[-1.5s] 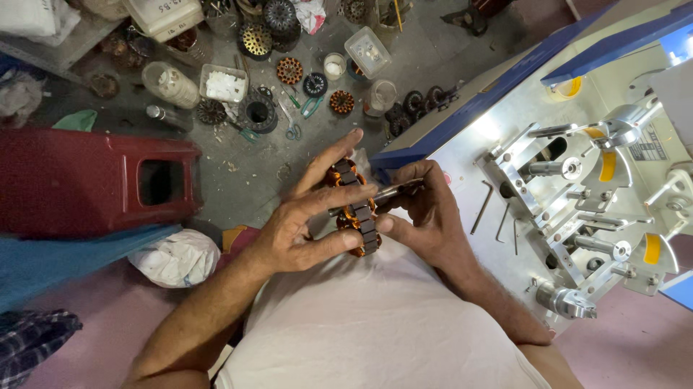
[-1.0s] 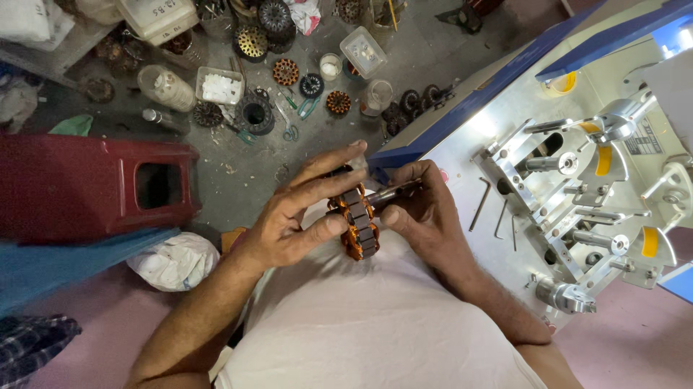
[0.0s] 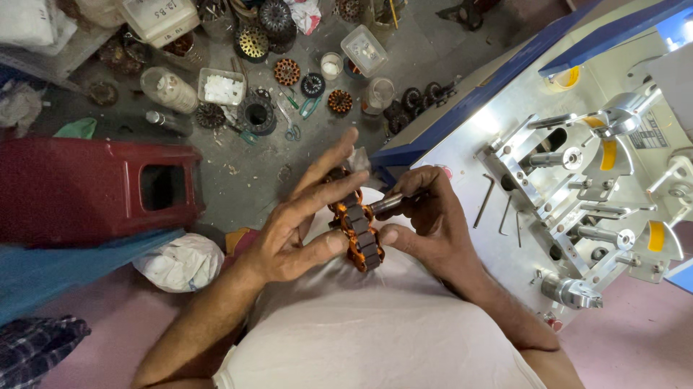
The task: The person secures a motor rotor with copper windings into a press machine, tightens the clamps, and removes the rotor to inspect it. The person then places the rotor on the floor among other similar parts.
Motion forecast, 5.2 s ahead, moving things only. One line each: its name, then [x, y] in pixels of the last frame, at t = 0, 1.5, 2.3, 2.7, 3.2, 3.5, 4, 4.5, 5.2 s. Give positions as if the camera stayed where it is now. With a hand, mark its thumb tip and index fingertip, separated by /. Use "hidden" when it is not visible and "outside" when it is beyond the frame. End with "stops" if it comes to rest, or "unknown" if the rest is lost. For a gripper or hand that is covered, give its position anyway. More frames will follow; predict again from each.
copper-wound motor rotor with steel shaft: [355, 221] [315, 178] [321, 157] [322, 158] [318, 159] [317, 158] [312, 159] [311, 160] [313, 167]
left hand: [340, 242]/[361, 182] [258, 149]/[305, 133] [280, 127]/[313, 130] [273, 129]/[313, 134] [260, 129]/[314, 133] [260, 127]/[319, 133] [251, 129]/[322, 135] [250, 130]/[325, 131] [257, 129]/[347, 137]
right hand: [388, 234]/[403, 191] [369, 168]/[387, 126] [319, 176]/[335, 138] [329, 184]/[341, 140] [333, 192]/[345, 139] [335, 184]/[346, 142] [337, 190]/[347, 144] [339, 195]/[347, 145] [342, 203]/[352, 161]

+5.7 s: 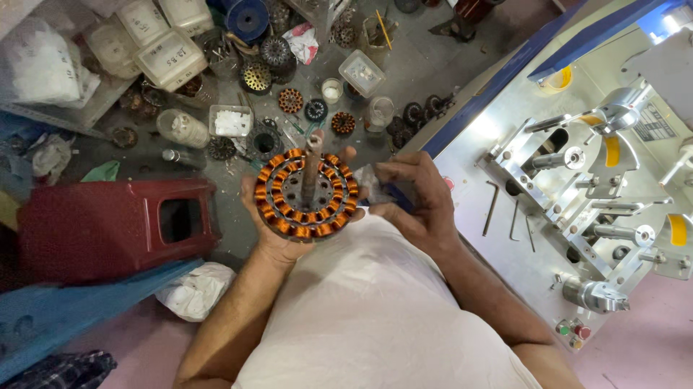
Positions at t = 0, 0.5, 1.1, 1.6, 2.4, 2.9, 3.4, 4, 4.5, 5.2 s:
copper-wound motor rotor with steel shaft: [307, 194] [336, 223] [340, 236] [345, 237] [331, 200] [327, 171] [325, 177] [324, 171] [309, 203] [314, 186]
left hand: [239, 175]/[320, 132] [294, 222]/[347, 168] [313, 248]/[351, 207] [314, 231]/[355, 189] [286, 166]/[335, 158] [284, 159]/[328, 146] [272, 162]/[316, 154] [296, 164]/[304, 156] [299, 206]/[295, 184] [393, 280]/[360, 272]
right hand: [371, 214]/[378, 167] [378, 207]/[370, 177] [371, 236]/[364, 196] [363, 229]/[350, 199] [389, 179]/[388, 144] [367, 164]/[372, 119] [337, 123]/[332, 114] [350, 122]/[343, 119] [336, 164]/[331, 159] [319, 184]/[317, 179]

